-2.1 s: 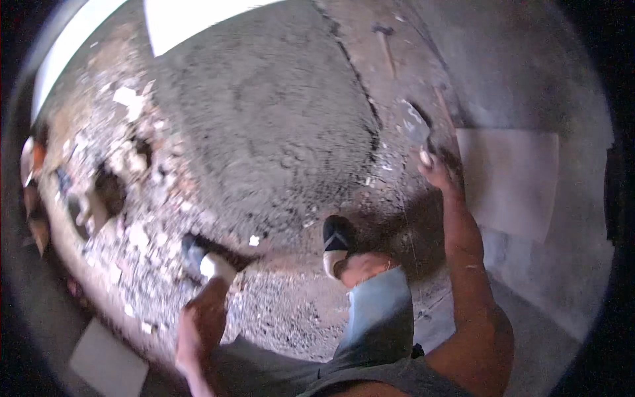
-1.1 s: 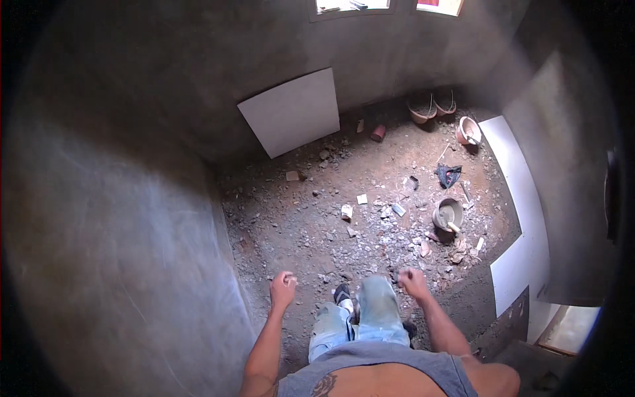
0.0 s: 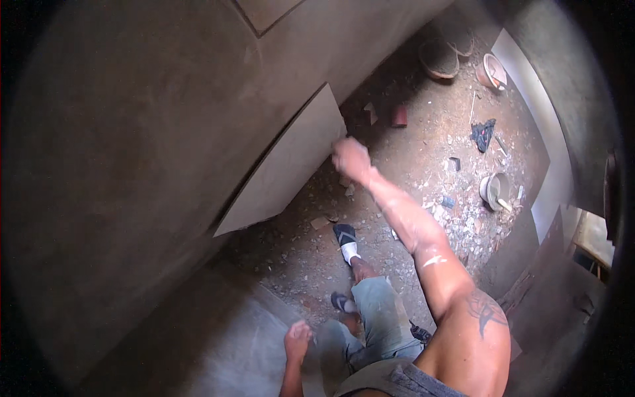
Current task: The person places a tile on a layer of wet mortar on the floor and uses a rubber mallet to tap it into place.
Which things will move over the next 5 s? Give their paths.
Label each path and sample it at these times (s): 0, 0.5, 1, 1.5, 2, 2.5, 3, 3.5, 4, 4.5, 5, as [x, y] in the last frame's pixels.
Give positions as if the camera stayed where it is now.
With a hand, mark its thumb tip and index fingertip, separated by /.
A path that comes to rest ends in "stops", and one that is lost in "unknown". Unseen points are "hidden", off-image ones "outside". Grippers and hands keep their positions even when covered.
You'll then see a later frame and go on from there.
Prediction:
clear plastic film: hidden [302, 244] [259, 295] [348, 301] [479, 195] [550, 117] [544, 29] [561, 45] hidden hidden hidden
left hand: [305, 324]/[305, 321] [316, 254]/[297, 252] [270, 339]/[272, 331] [348, 291]/[358, 273] [473, 161]/[473, 147] [550, 68]/[527, 47] [531, 2]/[522, 12] unknown
right hand: [339, 153]/[336, 147] [324, 301]/[324, 296] [288, 326]/[272, 313] [373, 318]/[368, 309] [494, 231]/[494, 214] [564, 108]/[554, 82] unknown

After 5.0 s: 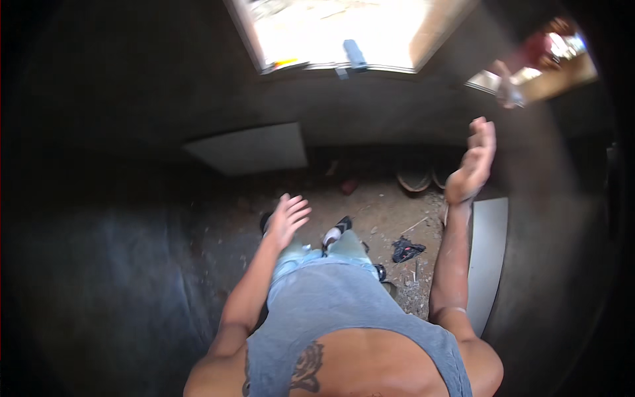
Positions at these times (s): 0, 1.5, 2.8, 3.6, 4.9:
large white marble-patterned tile: [253, 149] [257, 167] [333, 299] [347, 356] [277, 352]
left hand: [285, 192]/[299, 195] [242, 161]/[241, 159] [349, 229]/[344, 193] [336, 258]/[330, 261] [244, 344]/[250, 340]
right hand: [480, 151]/[485, 120] [283, 283]/[283, 283] [351, 345]/[342, 326] outside [308, 367]/[333, 376]

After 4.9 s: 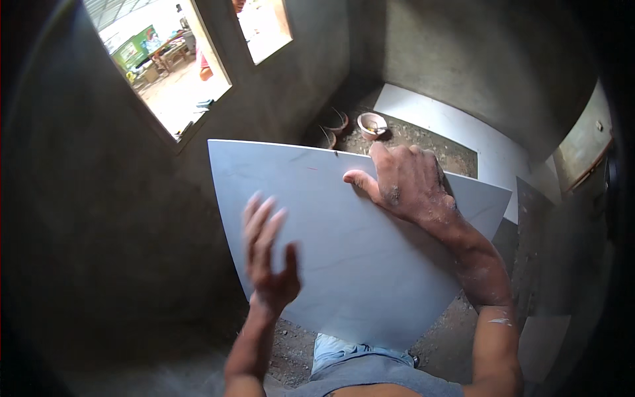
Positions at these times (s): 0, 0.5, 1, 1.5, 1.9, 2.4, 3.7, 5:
large white marble-patterned tile: [347, 243] [358, 262] [352, 258] [356, 272] [352, 262] [365, 248] [330, 116] [401, 336]
left hand: [291, 242]/[278, 214] [389, 225]/[367, 149] [208, 147]/[195, 129] [356, 149]/[355, 125] [142, 91]/[141, 94] [349, 119]/[327, 130] [214, 52]/[203, 71] [385, 261]/[373, 262]
right hand: [348, 176]/[384, 166] [385, 178]/[379, 107] [367, 203]/[386, 106] [373, 168]/[393, 158] [409, 167]/[422, 169] [420, 164]/[449, 152] [454, 210]/[439, 207] [434, 374]/[430, 382]

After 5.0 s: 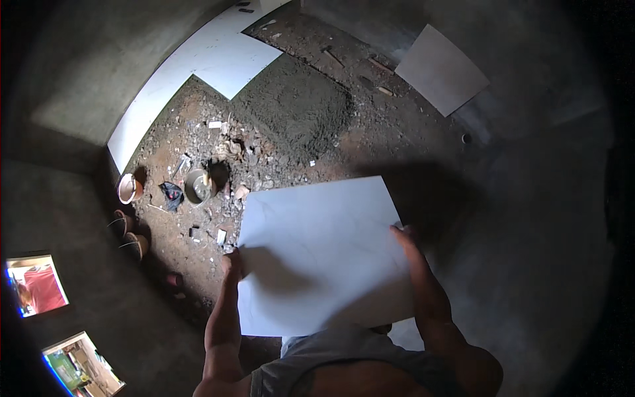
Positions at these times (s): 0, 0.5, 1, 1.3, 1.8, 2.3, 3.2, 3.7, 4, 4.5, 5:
large white marble-patterned tile: [322, 253] [329, 157] [315, 137] [280, 123] [267, 101] [300, 131] [299, 134] [300, 132] stops
left hand: [236, 244]/[237, 253] [240, 162]/[246, 177] [237, 176]/[245, 187] [226, 178]/[230, 183] [215, 127]/[224, 134] [248, 142]/[257, 146] [253, 148]/[258, 156] [255, 141]/[261, 149] [257, 145]/[264, 148] [256, 141]/[264, 146] [255, 139]/[264, 148]
right hand: [390, 226]/[401, 228] [377, 97]/[388, 97] [332, 57]/[341, 61] [285, 50]/[293, 53] [284, 42]/[294, 48] [314, 72]/[322, 78] stops

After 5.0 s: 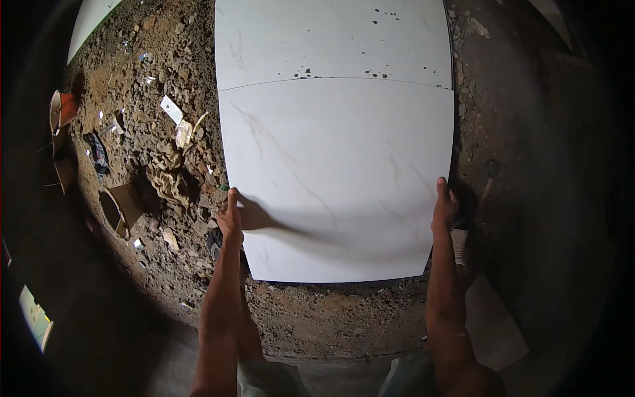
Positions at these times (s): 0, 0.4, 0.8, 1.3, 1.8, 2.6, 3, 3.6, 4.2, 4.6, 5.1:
rubber mallet with wooden handle: [490, 179] [490, 179] [490, 179] [490, 179] [490, 179] [490, 179] [490, 179] [453, 176] [370, 140] [372, 158] [364, 146]
left hand: [234, 186]/[239, 204] [233, 185]/[238, 201] [232, 185]/[233, 196] [238, 184]/[225, 197] [315, 82]/[293, 59] [318, 83]/[293, 58] [312, 82]/[292, 57] [317, 105]/[293, 79] [323, 105]/[299, 79] unknown
right hand: [440, 177]/[441, 183] [439, 176]/[438, 182] [433, 176]/[437, 190] [434, 176]/[446, 189] [360, 67]/[379, 43] [350, 68]/[367, 40] [476, 193]/[488, 185] [450, 205]/[454, 197] [378, 166]/[391, 165] [376, 168]/[389, 164] [379, 169]/[391, 171]

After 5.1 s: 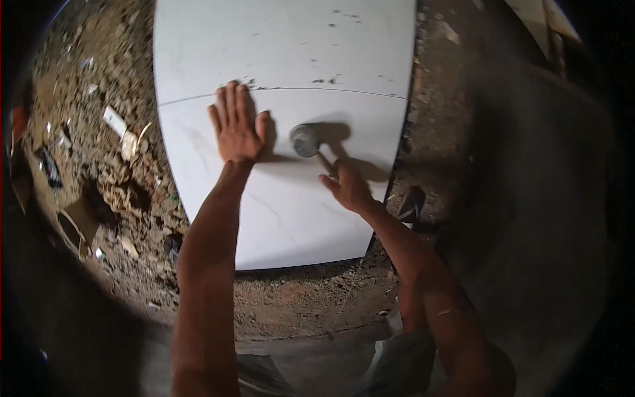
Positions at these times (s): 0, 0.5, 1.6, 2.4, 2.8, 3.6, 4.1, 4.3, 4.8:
rubber mallet with wooden handle: [313, 148] [313, 166] [290, 149] [278, 150] [282, 149] [275, 152] [276, 163] [260, 169] [251, 156]
left hand: [267, 108]/[243, 81] [279, 174]/[252, 155] [259, 166]/[223, 158] [255, 170]/[222, 160] [255, 171]/[222, 161] [242, 193]/[207, 188] [243, 194]/[208, 188] [244, 197]/[209, 192] [241, 155]/[206, 145]
right hand: [327, 172]/[339, 172] [343, 204]/[348, 194] [310, 192]/[319, 189] [301, 193]/[311, 192] [295, 189]/[307, 186] [299, 200]/[312, 197] [291, 208]/[303, 201] [288, 206]/[303, 200] [287, 187]/[300, 184]

